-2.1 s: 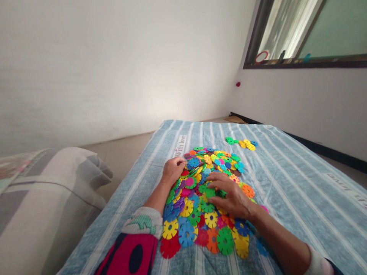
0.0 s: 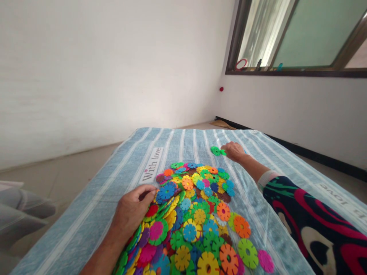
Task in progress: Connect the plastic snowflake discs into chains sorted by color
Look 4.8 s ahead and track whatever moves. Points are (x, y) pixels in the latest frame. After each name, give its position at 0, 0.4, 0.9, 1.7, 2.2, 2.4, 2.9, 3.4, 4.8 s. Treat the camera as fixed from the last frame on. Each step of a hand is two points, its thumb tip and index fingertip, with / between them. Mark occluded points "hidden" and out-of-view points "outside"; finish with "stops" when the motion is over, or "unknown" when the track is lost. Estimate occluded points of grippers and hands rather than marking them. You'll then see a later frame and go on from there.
green snowflake disc: hidden hidden hidden (231, 186) (225, 151) stops
right hand: (227, 150)/(223, 151) (225, 154)/(223, 156) (223, 185)/(225, 186) (233, 185)/(230, 187) (229, 150)/(226, 153) (227, 151)/(225, 154) (230, 148)/(227, 149) (226, 169)/(227, 172) (204, 178)/(206, 173)

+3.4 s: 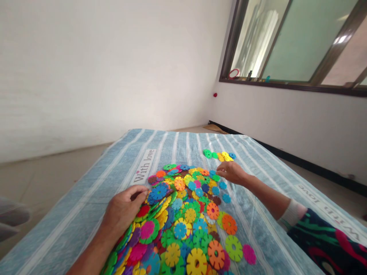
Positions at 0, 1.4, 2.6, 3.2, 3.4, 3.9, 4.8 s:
green snowflake disc: hidden (197, 177) (212, 152) (211, 153) hidden hidden hidden
right hand: (218, 172)/(218, 175) (196, 180)/(198, 176) (211, 152)/(211, 153) (211, 152)/(210, 152) (214, 150)/(212, 151) (220, 161)/(217, 162) (218, 180)/(215, 176)

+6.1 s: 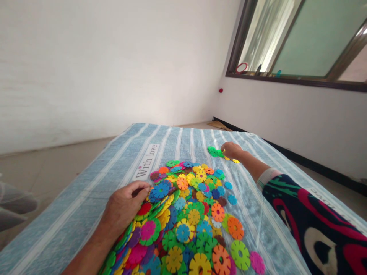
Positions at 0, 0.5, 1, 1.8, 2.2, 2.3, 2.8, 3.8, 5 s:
green snowflake disc: hidden hidden hidden hidden hidden hidden (222, 175) (217, 153) hidden
right hand: (226, 154)/(222, 154) (224, 157)/(222, 154) (223, 154)/(222, 152) (226, 164)/(225, 165) (225, 179)/(222, 175) (224, 180)/(222, 176) (222, 178)/(221, 176) (219, 152)/(218, 155) (226, 176)/(223, 177)

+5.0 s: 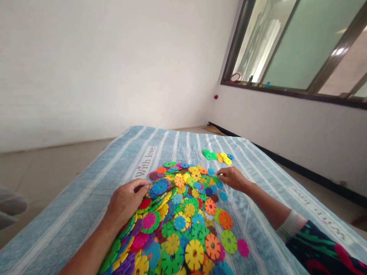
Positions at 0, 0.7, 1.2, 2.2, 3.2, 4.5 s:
right hand: (219, 177)/(216, 178) (219, 181)/(216, 181) (221, 158)/(219, 160) (218, 162)/(216, 164) (210, 188)/(207, 186) (219, 159)/(217, 159)

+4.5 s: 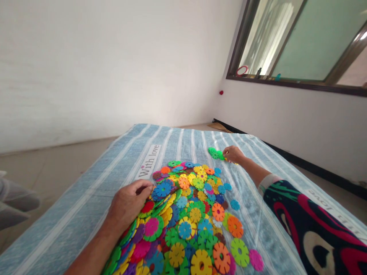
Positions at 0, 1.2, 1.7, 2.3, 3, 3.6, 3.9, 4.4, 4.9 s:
right hand: (226, 157)/(223, 157) (237, 191)/(234, 195) (237, 190)/(234, 194) (237, 189)/(234, 194) (238, 196)/(234, 197) (238, 198)/(233, 199) (220, 225)/(215, 217) (194, 236)/(189, 220) (205, 213)/(205, 213)

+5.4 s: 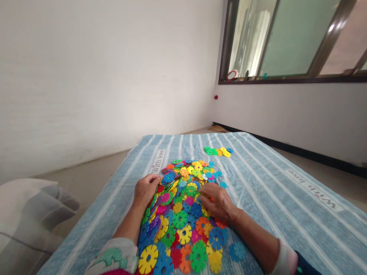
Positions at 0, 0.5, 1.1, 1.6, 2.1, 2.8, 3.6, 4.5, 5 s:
yellow snowflake disc: hidden (216, 210) (217, 208) (216, 207) (222, 185) (229, 165) (225, 153) stops
right hand: (201, 196)/(199, 198) (212, 186)/(211, 191) (214, 220)/(213, 207) (215, 219)/(213, 207) (220, 190)/(222, 184) (227, 166)/(231, 164) (224, 155)/(227, 153) (229, 162)/(230, 159) (208, 204)/(212, 201)

